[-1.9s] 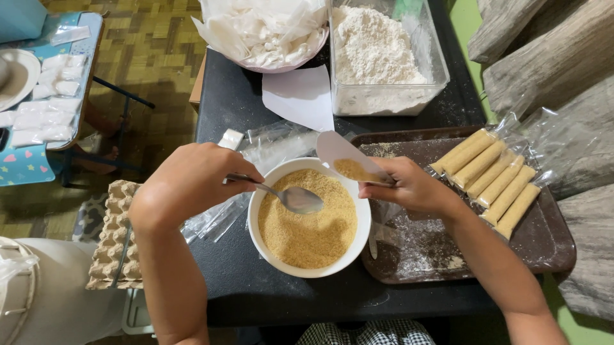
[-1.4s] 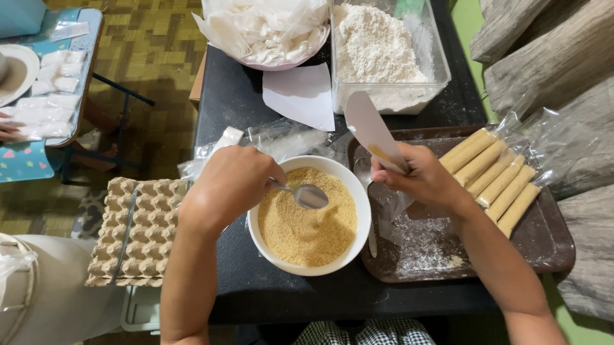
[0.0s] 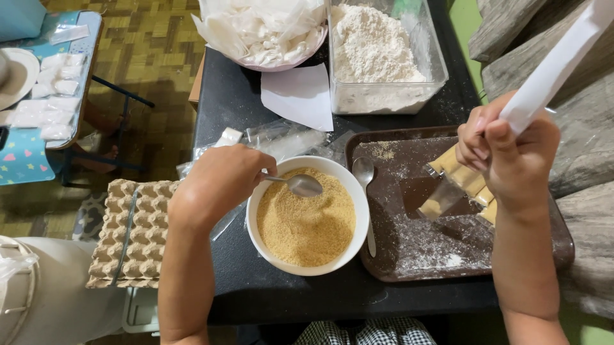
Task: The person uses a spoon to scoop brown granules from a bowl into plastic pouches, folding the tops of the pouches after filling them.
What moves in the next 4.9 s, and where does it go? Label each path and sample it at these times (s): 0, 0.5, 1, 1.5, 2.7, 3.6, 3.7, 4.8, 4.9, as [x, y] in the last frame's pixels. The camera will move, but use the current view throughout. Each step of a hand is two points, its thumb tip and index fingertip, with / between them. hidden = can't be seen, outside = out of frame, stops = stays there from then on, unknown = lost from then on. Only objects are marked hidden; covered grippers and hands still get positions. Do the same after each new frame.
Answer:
metal spoon: [296, 183] [296, 177] [271, 182] [281, 219] [287, 210] [293, 213] [291, 211] [293, 225] [293, 224]
white paper funnel: [556, 65] [349, 173] [344, 193] [345, 192] [327, 200] [322, 197] [322, 195] [343, 164] [346, 163]
clear plastic pouch: [444, 198] [395, 197] hidden hidden hidden hidden hidden hidden hidden
left hand: [254, 172]/[271, 179] [252, 178]/[265, 180] [224, 192]/[236, 194] [254, 204]/[265, 208] [258, 196]/[265, 196] [256, 195]/[266, 193] [253, 195]/[266, 193] [252, 209]/[265, 208] [251, 210]/[265, 208]
right hand: [502, 129]/[478, 137] [385, 191]/[371, 170] [373, 206]/[358, 188] [373, 207]/[357, 191] [355, 222]/[340, 204] [348, 226]/[356, 221] [346, 224]/[353, 221] [353, 202]/[353, 197] [355, 201]/[361, 196]

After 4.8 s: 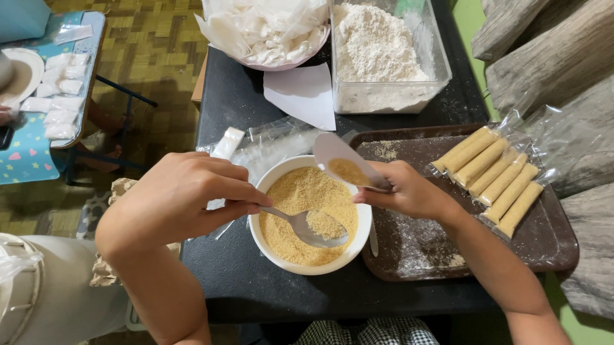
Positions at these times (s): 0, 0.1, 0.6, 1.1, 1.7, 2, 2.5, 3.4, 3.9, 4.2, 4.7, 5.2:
metal spoon: [298, 222] [299, 222] [298, 221] [295, 215] [298, 208] [294, 200] [297, 228] [299, 224] [298, 222] [298, 220] [299, 222] [276, 203]
white paper funnel: [347, 163] [350, 161] [353, 157] [317, 189] [314, 203] [311, 200] [324, 181] [423, 149] [517, 120] [564, 151] [526, 125] [336, 183]
clear plastic pouch: hidden hidden hidden hidden hidden hidden hidden [396, 213] [432, 211] [441, 217] [435, 218] [400, 228]
left hand: [258, 207]/[270, 205] [257, 207]/[271, 206] [259, 206]/[269, 207] [252, 201]/[266, 201] [255, 189]/[263, 188] [248, 186]/[256, 182] [237, 211]/[259, 204] [244, 209]/[263, 204] [248, 207]/[262, 203] [249, 211]/[262, 203] [250, 210]/[263, 202] [247, 193]/[247, 195]
right hand: [357, 201]/[357, 195] [360, 200]/[365, 194] [360, 201]/[361, 193] [344, 214]/[328, 197] [339, 228]/[328, 212] [335, 227]/[320, 206] [333, 215]/[333, 210] [394, 192]/[409, 197] [437, 169]/[453, 189] [496, 171]/[529, 197] [450, 176]/[465, 192] [349, 211]/[351, 208]

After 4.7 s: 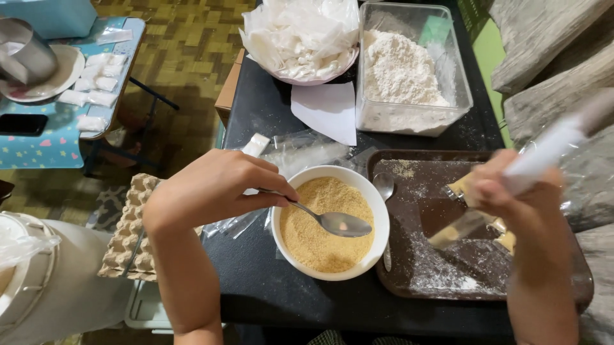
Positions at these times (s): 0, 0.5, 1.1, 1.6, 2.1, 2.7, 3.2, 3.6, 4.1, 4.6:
metal spoon: [329, 221] [303, 205] [308, 206] [319, 214] [321, 206] [321, 212] [321, 206] [320, 205] [323, 215] [325, 211]
white paper funnel: [552, 149] [359, 192] [363, 176] [356, 184] [350, 192] [344, 204] [344, 199] [347, 195] [367, 171] [395, 162]
clear plastic pouch: [459, 229] [419, 240] [419, 233] [419, 235] [416, 237] [417, 242] [414, 240] [413, 240] [413, 237] [414, 233]
left hand: [286, 205]/[296, 200] [276, 193]/[276, 195] [282, 198]/[290, 199] [299, 203]/[309, 202] [294, 194]/[296, 192] [295, 195]/[300, 195] [293, 192]/[301, 189] [288, 196]/[290, 193] [294, 206]/[294, 202] [298, 202]/[298, 200]
right hand: [476, 191]/[489, 207] [370, 220]/[371, 217] [383, 193]/[394, 218] [382, 196]/[394, 214] [370, 213]/[385, 222] [367, 234]/[365, 227] [368, 229]/[370, 226] [362, 221]/[373, 222] [368, 205]/[379, 210] [380, 198]/[404, 206]

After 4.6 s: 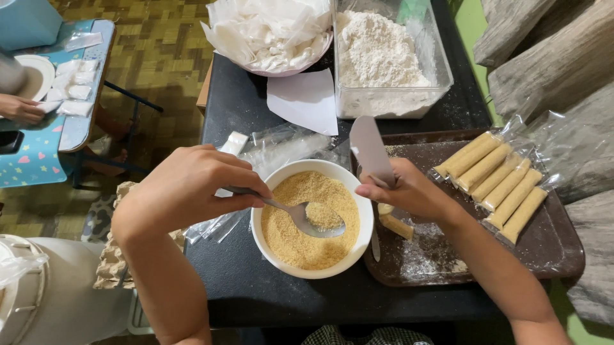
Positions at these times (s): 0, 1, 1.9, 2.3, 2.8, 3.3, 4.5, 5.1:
metal spoon: [296, 212] [294, 209] [282, 190] [310, 215] [306, 217] [299, 218] [302, 209] [295, 209]
white paper funnel: [371, 151] [355, 158] [383, 156] [349, 187] [346, 169] [332, 180] [326, 202] [329, 186]
clear plastic pouch: [395, 224] [395, 226] [430, 213] [417, 223] [400, 219] [401, 222] [394, 230] [402, 227]
left hand: [266, 205]/[267, 203] [264, 201]/[265, 200] [261, 180]/[262, 183] [290, 203]/[299, 204] [286, 209]/[296, 206] [277, 209]/[287, 207] [274, 197]/[282, 198] [258, 200]/[263, 200]
right hand: [359, 190]/[384, 197] [350, 200]/[362, 200] [395, 195]/[381, 158] [374, 219]/[358, 191] [356, 216]/[345, 201] [352, 213]/[345, 203] [344, 228]/[353, 226] [347, 219]/[349, 218]

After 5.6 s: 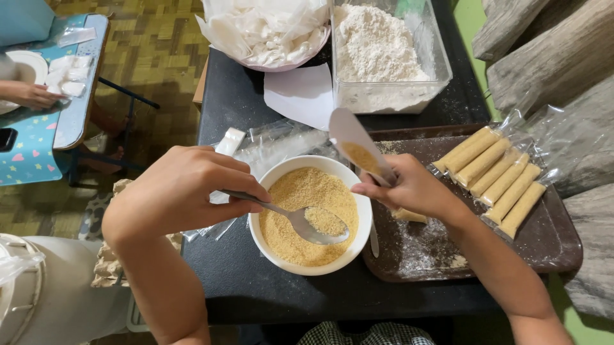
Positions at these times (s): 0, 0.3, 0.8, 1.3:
white paper funnel: [359, 146] [378, 139] [459, 106] [440, 101]
clear plastic pouch: [409, 215] [413, 212] [423, 197] [401, 196]
right hand: [359, 192]/[372, 196] [373, 187]/[385, 191] [412, 164]/[422, 176] [396, 159]/[398, 162]

